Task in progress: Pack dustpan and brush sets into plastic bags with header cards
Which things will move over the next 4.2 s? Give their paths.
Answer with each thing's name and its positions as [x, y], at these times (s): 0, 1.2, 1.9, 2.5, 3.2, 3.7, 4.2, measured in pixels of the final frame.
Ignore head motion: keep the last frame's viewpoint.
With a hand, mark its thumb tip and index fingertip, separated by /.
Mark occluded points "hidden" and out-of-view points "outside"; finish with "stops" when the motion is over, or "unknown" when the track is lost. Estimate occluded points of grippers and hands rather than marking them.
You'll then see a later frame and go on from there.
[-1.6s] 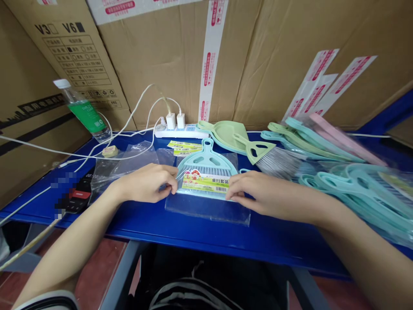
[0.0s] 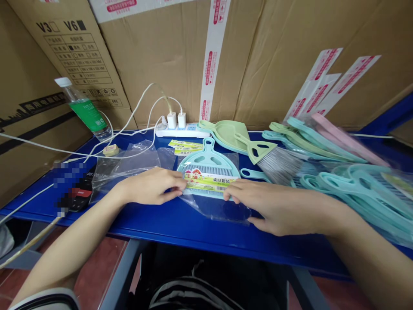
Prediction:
left hand: [181, 191]/[175, 199] [184, 183]/[182, 184] [178, 176]/[195, 174] [177, 179]/[196, 180] [162, 179]/[181, 183] [186, 179]/[190, 179] [186, 182]/[201, 177]
right hand: [249, 216]/[225, 208] [223, 186]/[219, 185] [234, 182]/[213, 174] [230, 186]/[209, 179] [255, 189]/[228, 182] [249, 173]/[229, 169] [223, 184]/[207, 185]

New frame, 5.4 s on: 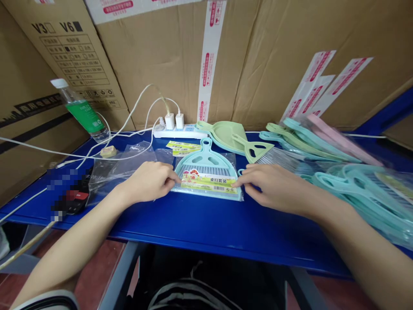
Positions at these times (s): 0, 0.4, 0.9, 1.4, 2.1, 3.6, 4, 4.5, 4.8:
left hand: [166, 179]/[178, 185] [175, 177]/[174, 181] [178, 183]/[190, 183] [167, 177]/[178, 182] [174, 173]/[180, 171] [184, 177]/[189, 169] [189, 183]/[200, 180] [191, 189]/[198, 188] [192, 192]/[198, 186]
right hand: [246, 182]/[233, 189] [232, 176]/[230, 183] [218, 188]/[205, 183] [227, 183]/[219, 188] [230, 171]/[222, 170] [222, 182]/[210, 174] [218, 190]/[202, 186] [219, 186]/[208, 186] [219, 188]/[207, 186]

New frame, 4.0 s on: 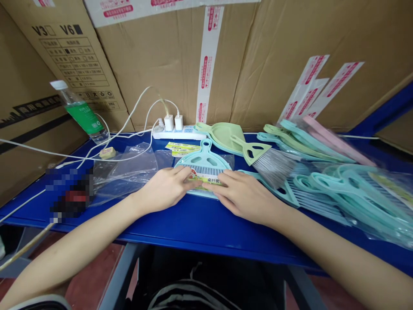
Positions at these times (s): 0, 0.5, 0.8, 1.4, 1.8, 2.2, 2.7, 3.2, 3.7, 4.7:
teal dustpan and brush set in clear bag with card: [204, 171] [204, 171] [205, 171] [205, 171] [206, 173] [205, 173] [206, 173] [209, 177] [211, 197] [214, 170]
left hand: [188, 184]/[199, 181] [191, 189]/[197, 188] [191, 192]/[198, 187] [187, 187]/[191, 184] [178, 179]/[175, 184] [181, 179]/[175, 180] [179, 170]/[180, 158] [178, 161]/[176, 145] [187, 174]/[189, 162] [190, 167]/[181, 160]
right hand: [216, 191]/[201, 186] [218, 186]/[207, 186] [217, 189]/[206, 186] [227, 190]/[212, 190] [239, 186]/[229, 193] [225, 178]/[222, 176] [231, 172]/[220, 159] [234, 170]/[225, 160] [233, 167]/[222, 156] [227, 158]/[217, 153]

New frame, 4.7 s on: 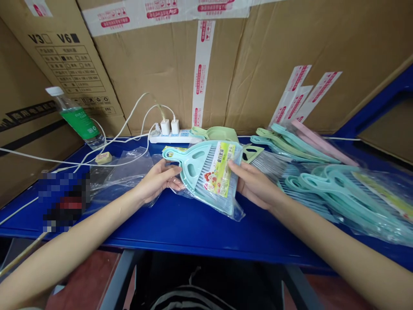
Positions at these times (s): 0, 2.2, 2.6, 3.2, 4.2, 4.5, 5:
teal dustpan and brush set in clear bag with card: [210, 174] hidden [391, 193] [385, 189] stops
light green dustpan: [221, 135] [221, 135] [221, 135] [221, 135] [231, 140] stops
light green brush with gray bristles: [257, 156] [257, 156] [257, 156] [257, 156] [266, 150] [268, 149] [270, 148]
left hand: [187, 171]/[179, 164] [190, 178]/[188, 175] [193, 183]/[192, 178] [193, 181]/[192, 175] [217, 152]/[218, 149] [218, 148]/[216, 152] [215, 146]/[213, 151]

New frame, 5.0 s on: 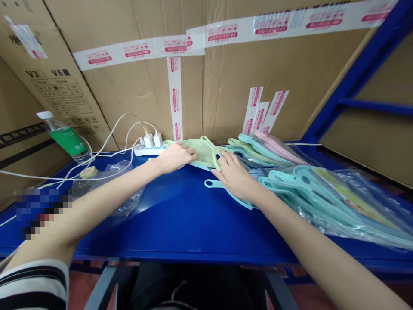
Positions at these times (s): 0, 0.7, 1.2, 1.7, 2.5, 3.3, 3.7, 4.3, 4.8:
light green dustpan: [198, 152] [193, 154] [173, 194] [172, 197] [176, 200] stops
light green brush with gray bristles: [222, 158] [223, 150] [200, 164] [188, 177] [164, 192] [164, 194] stops
left hand: [189, 158]/[188, 162] [184, 161]/[183, 166] [166, 212]/[162, 215] [155, 188]/[151, 182] [147, 179]/[148, 183] [150, 178]/[156, 183] [154, 180]/[159, 184] [155, 184]/[160, 186] [158, 187]/[160, 186]
right hand: [210, 170]/[213, 166] [213, 164]/[214, 163] [198, 183]/[201, 176] [195, 199]/[197, 189] [173, 217]/[180, 207] [179, 215]/[178, 211] [172, 214]/[168, 201] [171, 213]/[165, 189] [170, 213]/[163, 188]

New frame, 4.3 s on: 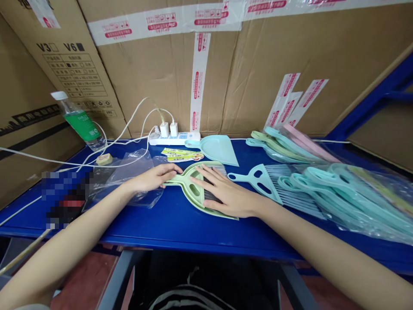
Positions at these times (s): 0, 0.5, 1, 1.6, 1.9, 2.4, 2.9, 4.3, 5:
left hand: [179, 174]/[182, 176] [184, 177]/[182, 177] [183, 178]/[181, 176] [184, 178]/[182, 178] [185, 179]/[182, 179] [184, 179]/[183, 177] [186, 180]/[184, 177] [178, 175]/[179, 174] [179, 179]/[179, 181]
right hand: [198, 205]/[187, 179] [197, 205]/[186, 178] [197, 205]/[186, 180] [197, 207]/[186, 182] [197, 207]/[187, 181] [198, 208]/[187, 183] [198, 208]/[187, 182] [205, 190]/[198, 184] [209, 184]/[206, 189]

